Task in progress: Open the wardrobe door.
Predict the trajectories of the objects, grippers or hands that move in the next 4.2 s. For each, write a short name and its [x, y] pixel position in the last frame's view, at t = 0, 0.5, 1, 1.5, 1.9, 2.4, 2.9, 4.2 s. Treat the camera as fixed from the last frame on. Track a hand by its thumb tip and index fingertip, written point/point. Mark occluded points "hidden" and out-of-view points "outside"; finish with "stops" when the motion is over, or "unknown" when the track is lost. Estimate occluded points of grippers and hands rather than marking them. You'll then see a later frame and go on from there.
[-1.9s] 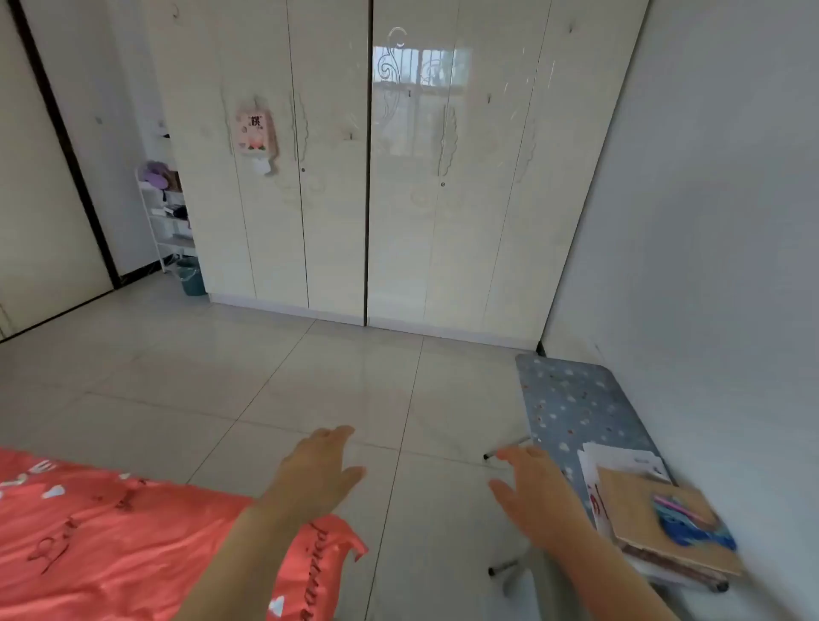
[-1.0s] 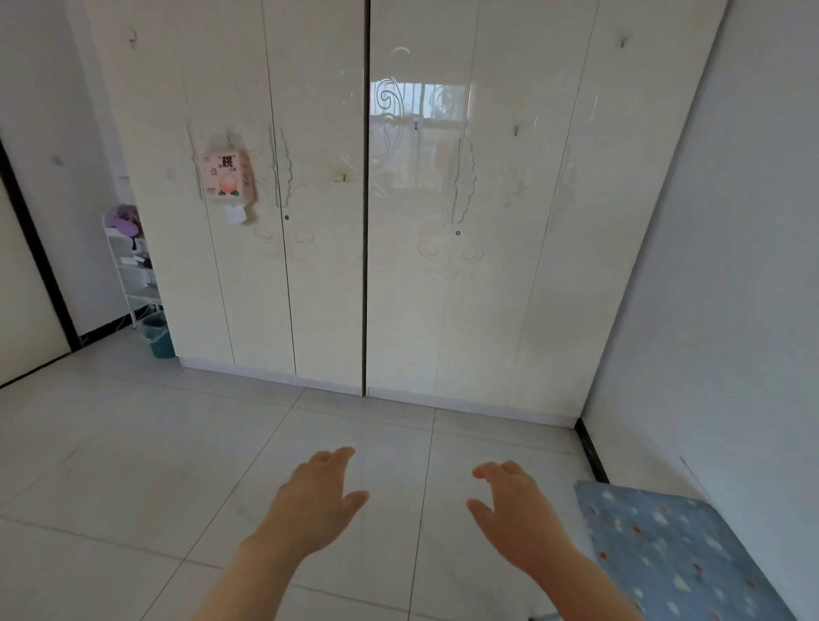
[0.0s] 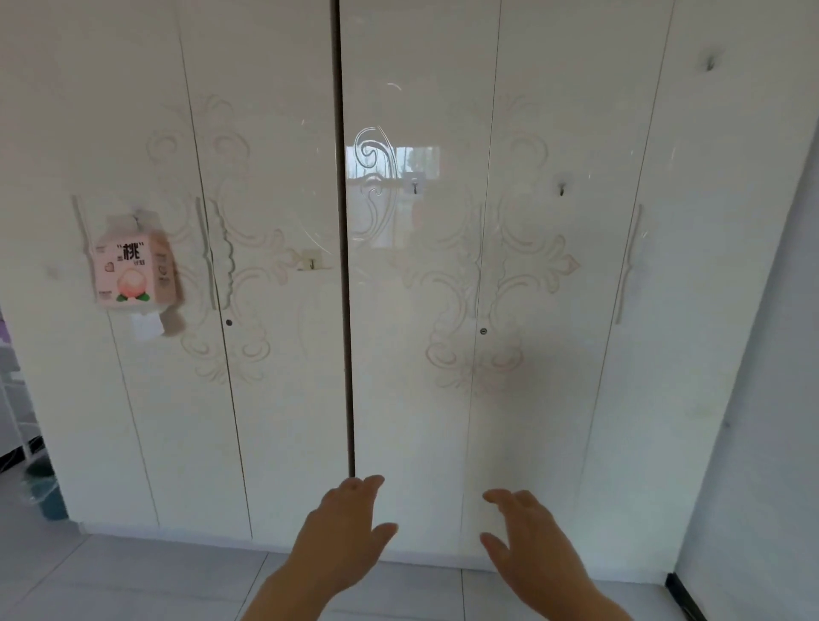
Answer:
cream wardrobe door with keyhole: [554, 262] [554, 262] [554, 262] [554, 262] [554, 228] [544, 238] [540, 232] [658, 207]
left hand: [397, 511]/[384, 462] [411, 360]/[404, 337] [437, 296]/[434, 277] [461, 262]/[462, 249] [474, 258]/[476, 243] [476, 257]/[476, 242] [486, 248]/[489, 230] [644, 304]/[648, 260]
right hand: [476, 523]/[478, 480] [447, 373]/[451, 353] [458, 313]/[463, 299] [475, 252]/[482, 237] [482, 252]/[494, 229] [491, 237]/[496, 226] [497, 236]/[506, 225] [643, 212]/[641, 181]

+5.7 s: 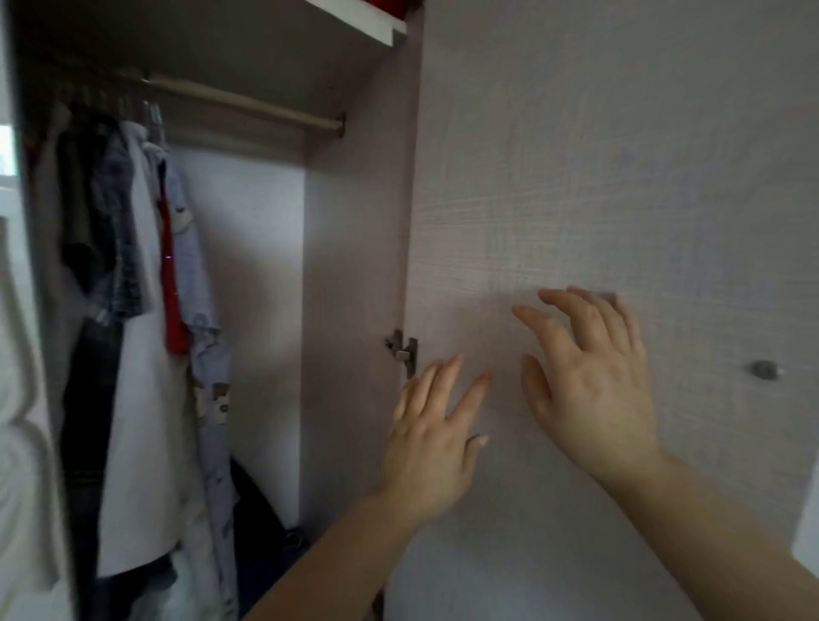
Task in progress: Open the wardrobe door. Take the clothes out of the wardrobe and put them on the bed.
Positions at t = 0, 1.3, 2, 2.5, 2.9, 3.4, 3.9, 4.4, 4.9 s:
cream patterned wardrobe door: [23, 384] outside outside hidden hidden hidden hidden hidden hidden
left hand: [481, 434]/[479, 376] outside/[4, 372] outside unknown
right hand: [535, 356]/[528, 308] [6, 195]/outside outside unknown

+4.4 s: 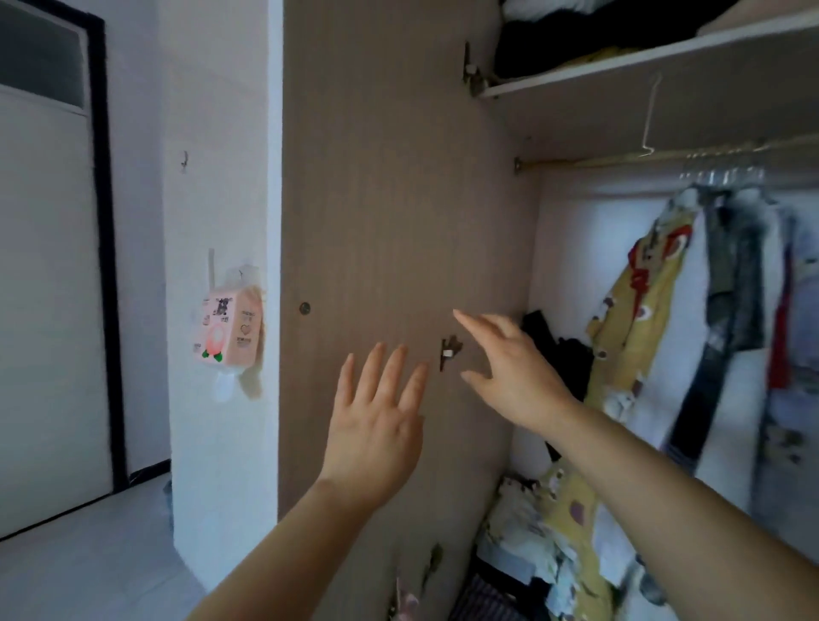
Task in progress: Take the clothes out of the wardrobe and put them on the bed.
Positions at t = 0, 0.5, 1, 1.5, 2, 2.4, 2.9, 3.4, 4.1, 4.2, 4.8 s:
yellow dress with red trim on a hanger: [623, 371] [623, 371] [623, 371] [623, 371] [651, 312] [662, 315] [669, 319] [669, 310] [638, 341] [641, 357] [663, 495]
left hand: [412, 416]/[412, 370] [644, 420]/[631, 378] [716, 352]/[692, 324] [660, 288]/[645, 260] [630, 268]/[621, 241] [630, 279]/[625, 253] [623, 299]/[616, 270] [624, 277]/[620, 262] [626, 245]/[599, 214] [629, 257]/[601, 224] [660, 345]/[624, 298]
right hand: [461, 366]/[455, 300] [729, 388]/[719, 320] [797, 334]/[790, 275] [705, 234]/[692, 198] [672, 219]/[668, 213] [706, 217]/[701, 205] [737, 205]/[742, 189] [748, 183]/[748, 171] [717, 225]/[708, 212] [722, 237]/[714, 225] [755, 368]/[768, 321]

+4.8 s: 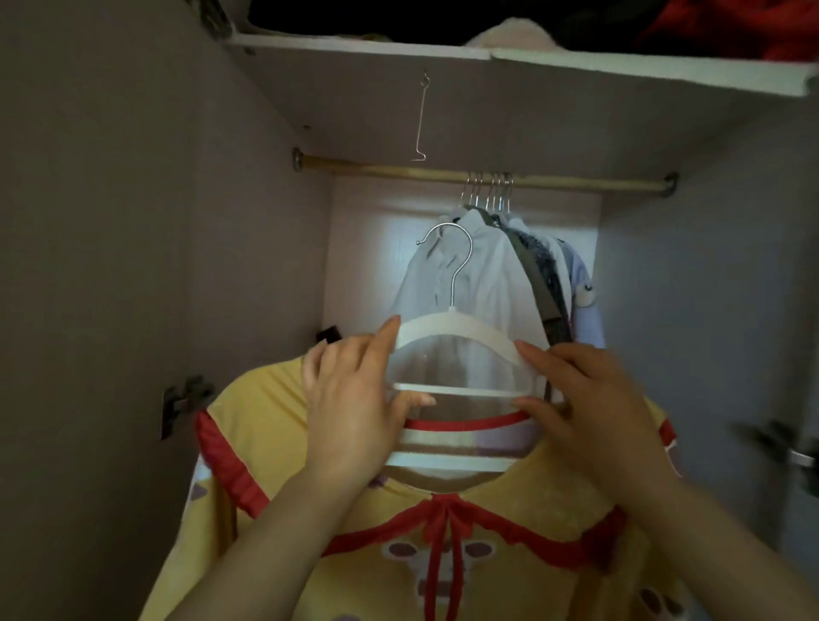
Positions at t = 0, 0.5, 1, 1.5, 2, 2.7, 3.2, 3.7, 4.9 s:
yellow dress with red trim on a hanger: [442, 563] outside hidden hidden hidden hidden hidden hidden hidden
left hand: [431, 386]/[394, 324] outside/[541, 488] unknown
right hand: [517, 399]/[525, 346] outside unknown

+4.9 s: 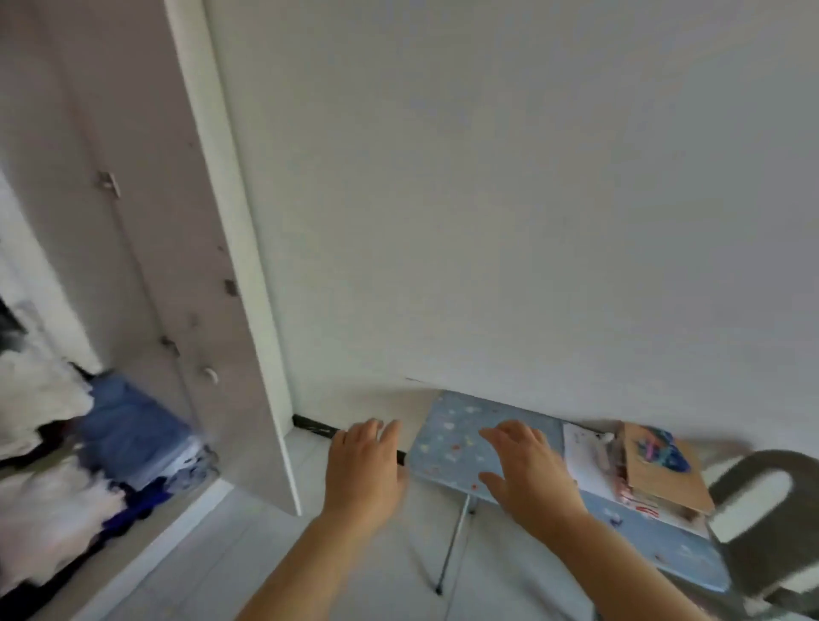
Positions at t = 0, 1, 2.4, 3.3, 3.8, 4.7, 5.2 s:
white collared shirt on a hanger: outside outside outside outside outside [208, 336] [388, 578]
left hand: [410, 451]/[403, 407] outside outside outside outside [262, 290]/[272, 267] [492, 500]/[534, 466]
right hand: [474, 462]/[475, 416] outside outside outside outside [275, 293]/[283, 279] [499, 555]/[526, 530]

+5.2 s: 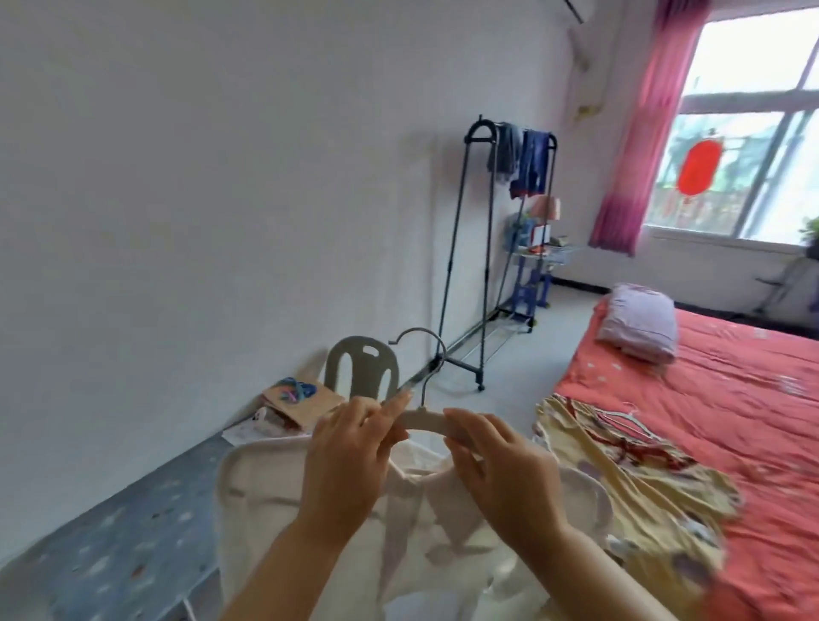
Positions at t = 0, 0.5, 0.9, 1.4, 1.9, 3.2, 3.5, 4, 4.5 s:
white collared shirt on a hanger: [416, 544] [694, 516] [716, 463] [657, 415] [647, 396] [583, 376] hidden hidden hidden
left hand: [403, 428]/[404, 386] [662, 421]/[667, 389] [692, 397]/[695, 371] [654, 372]/[656, 354] [637, 359]/[635, 343] [512, 343]/[500, 329] [428, 400]/[400, 380] outside unknown
right hand: [445, 435]/[443, 408] [717, 435]/[710, 415] [737, 399]/[738, 385] [684, 366]/[685, 357] [664, 361]/[667, 350] [533, 348]/[520, 337] [453, 385]/[431, 375] outside unknown

